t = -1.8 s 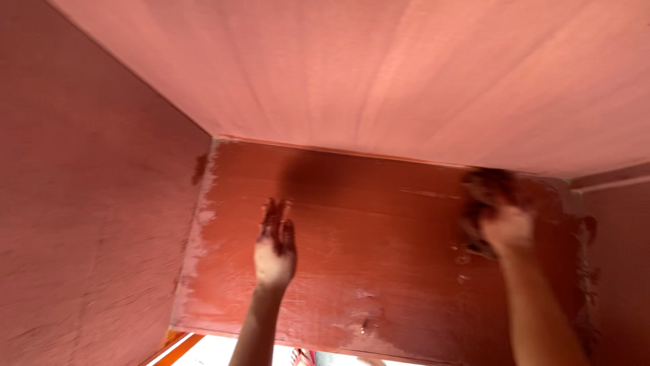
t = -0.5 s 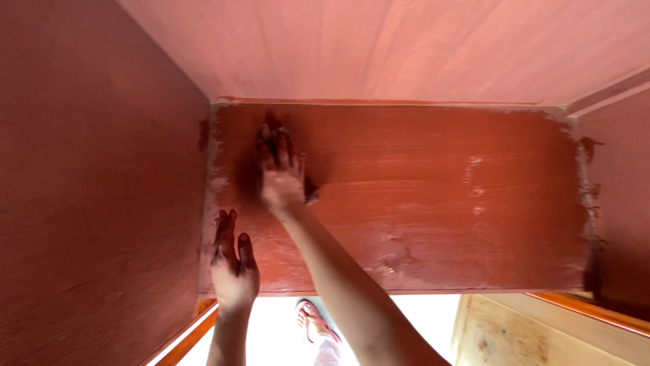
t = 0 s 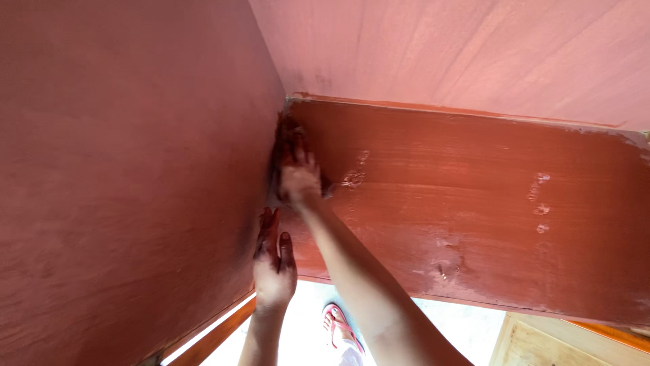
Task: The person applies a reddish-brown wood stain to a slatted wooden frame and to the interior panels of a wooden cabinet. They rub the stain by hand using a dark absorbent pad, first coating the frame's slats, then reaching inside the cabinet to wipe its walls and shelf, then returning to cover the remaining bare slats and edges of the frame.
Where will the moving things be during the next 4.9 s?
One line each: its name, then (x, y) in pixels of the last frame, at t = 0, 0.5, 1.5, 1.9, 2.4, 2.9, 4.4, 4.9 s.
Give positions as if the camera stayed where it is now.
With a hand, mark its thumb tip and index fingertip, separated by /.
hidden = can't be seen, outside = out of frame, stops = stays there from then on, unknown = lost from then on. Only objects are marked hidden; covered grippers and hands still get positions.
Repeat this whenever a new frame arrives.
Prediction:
dark stain-soaked cloth pad: (291, 153) (290, 170) (395, 203) (347, 192) (416, 189) (456, 200) (325, 245) (423, 275)
left hand: (282, 234)/(276, 211) (274, 235)/(271, 212) (303, 216)/(298, 194) (298, 214)/(294, 191) (316, 210)/(311, 188) (311, 213)/(307, 190) (312, 242)/(309, 218) (394, 252)/(389, 225)
right hand: (287, 168)/(284, 152) (276, 192)/(276, 158) (392, 211)/(399, 186) (332, 199)/(338, 169) (403, 213)/(426, 186) (440, 210)/(461, 190) (300, 265)/(304, 232) (422, 282)/(425, 258)

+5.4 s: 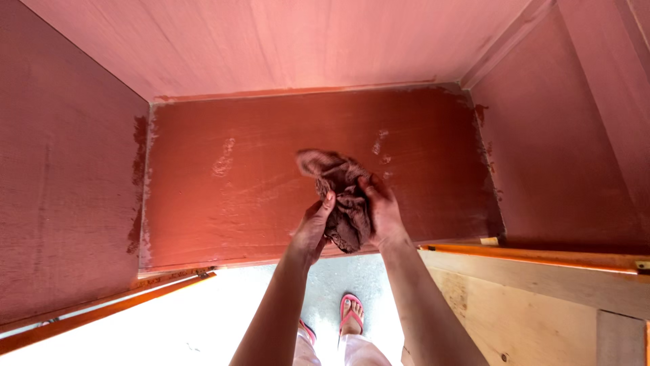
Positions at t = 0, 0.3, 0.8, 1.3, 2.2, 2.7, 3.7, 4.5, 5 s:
dark stain-soaked cloth pad: (343, 200) (367, 203) (346, 193) (332, 199) (365, 171) (379, 173) (344, 151) (399, 155) (414, 175)
left hand: (331, 197)/(331, 199) (348, 201)/(345, 204) (350, 177)/(354, 175) (320, 174)/(308, 180) (352, 143)/(353, 161) (351, 159)/(357, 166) (311, 180)/(301, 164) (319, 165)/(313, 148) (319, 163)/(313, 147)
right hand: (362, 177)/(355, 171) (380, 185)/(387, 168) (381, 184)/(379, 176) (343, 188)/(335, 189) (392, 148)/(376, 153) (413, 163)/(375, 156) (329, 160)/(349, 139) (378, 162)/(411, 141) (396, 184)/(426, 166)

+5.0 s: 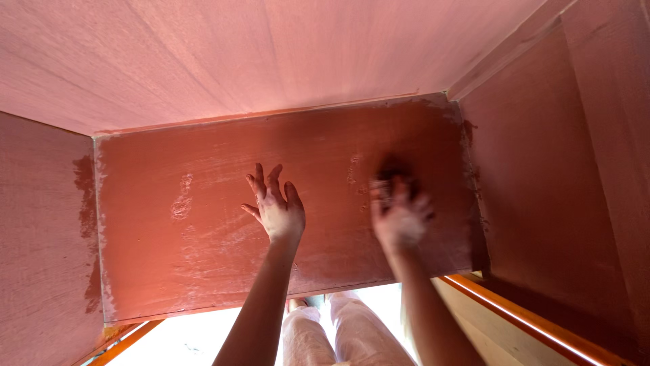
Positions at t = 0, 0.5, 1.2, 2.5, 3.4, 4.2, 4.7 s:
dark stain-soaked cloth pad: (394, 186) (341, 168) (426, 156) (165, 205) (148, 183) (287, 163) (182, 207)
left hand: (288, 184)/(280, 166) (272, 192)/(256, 170) (283, 190)/(268, 167) (135, 251)/(107, 231) (145, 240)/(120, 220) (147, 231)/(123, 208) (134, 243)/(110, 222)
right hand: (375, 197)/(407, 175) (320, 175)/(347, 147) (407, 155)/(440, 139) (171, 197)/(160, 175) (137, 190)/(144, 160) (276, 162)/(293, 143) (192, 202)/(176, 180)

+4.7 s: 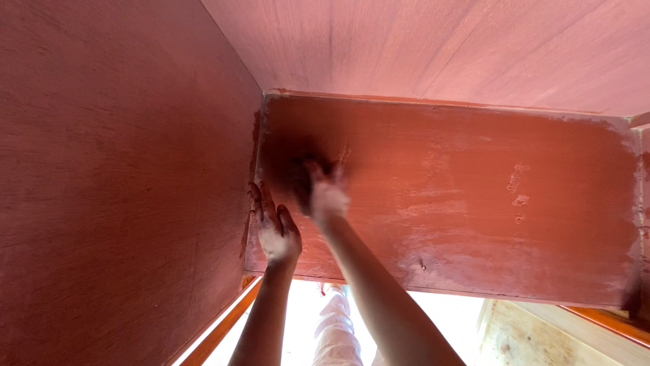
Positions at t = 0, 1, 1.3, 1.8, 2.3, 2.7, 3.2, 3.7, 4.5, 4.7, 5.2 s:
dark stain-soaked cloth pad: (308, 180) (421, 198) (279, 210) (384, 204) (607, 256) (503, 247) (524, 271) (421, 277) (398, 259) (404, 273) (421, 256)
left hand: (278, 206)/(261, 180) (284, 206)/(267, 179) (266, 210)/(252, 182) (317, 223)/(304, 194) (388, 242)/(374, 212) (353, 257)/(339, 229) (362, 272)/(353, 239) (342, 278)/(333, 246) (297, 273)/(285, 244) (338, 270)/(329, 240) (375, 256)/(365, 225)
right hand: (317, 177)/(310, 153) (413, 207)/(432, 186) (271, 214)/(281, 197) (374, 212)/(384, 194) (598, 249)/(632, 238) (484, 251)/(509, 232) (512, 273)/(540, 259) (414, 284)/(426, 265) (384, 265)/(398, 244) (402, 279)/(412, 252) (418, 263)/(429, 242)

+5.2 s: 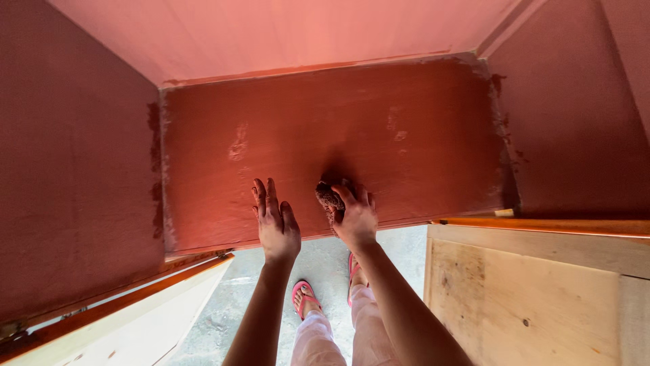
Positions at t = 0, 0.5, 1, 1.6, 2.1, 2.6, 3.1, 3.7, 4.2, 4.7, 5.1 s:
dark stain-soaked cloth pad: (332, 200) (502, 181) (444, 183) (470, 167) (316, 133) (433, 121) (356, 152) (451, 135) (219, 151) (235, 147) (322, 134)
left hand: (284, 203)/(269, 179) (346, 190)/(335, 164) (348, 181)/(338, 156) (325, 173)/(314, 150) (296, 161)/(284, 137) (317, 156)/(307, 133) (322, 151)/(309, 130) (294, 167)/(279, 147) (202, 199)/(177, 184) (210, 185)/(191, 168) (220, 182)/(200, 162)
right hand: (332, 207)/(335, 185) (483, 185)/(500, 164) (435, 191)/(444, 172) (462, 169)/(476, 151) (320, 127)/(311, 111) (426, 118)/(440, 99) (355, 161)/(360, 140) (447, 134)/(452, 117) (215, 154)/(221, 131) (231, 144)/(232, 121) (323, 137)/(327, 117)

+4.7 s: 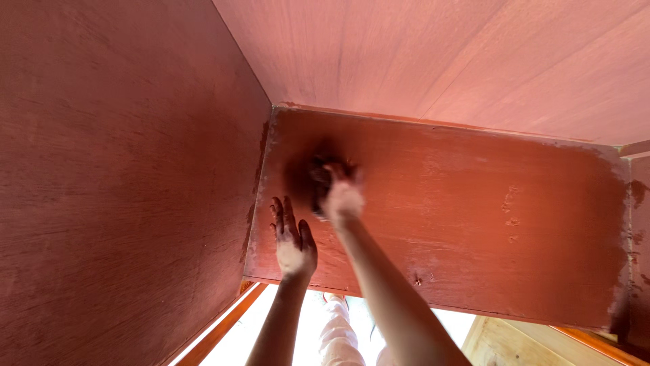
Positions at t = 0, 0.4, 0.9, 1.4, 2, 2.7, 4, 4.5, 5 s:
dark stain-soaked cloth pad: (327, 181) (423, 194) (373, 173) (300, 170) (496, 194) (453, 300) outside outside outside
left hand: (299, 220)/(283, 196) (310, 219)/(294, 193) (295, 224)/(279, 200) (290, 217)/(272, 192) (327, 215)/(315, 188) (384, 282)/(377, 251) outside outside outside
right hand: (324, 177)/(331, 154) (423, 197)/(434, 178) (368, 176)/(379, 154) (298, 179)/(298, 151) (494, 192)/(512, 177) (479, 308)/(462, 277) outside outside outside

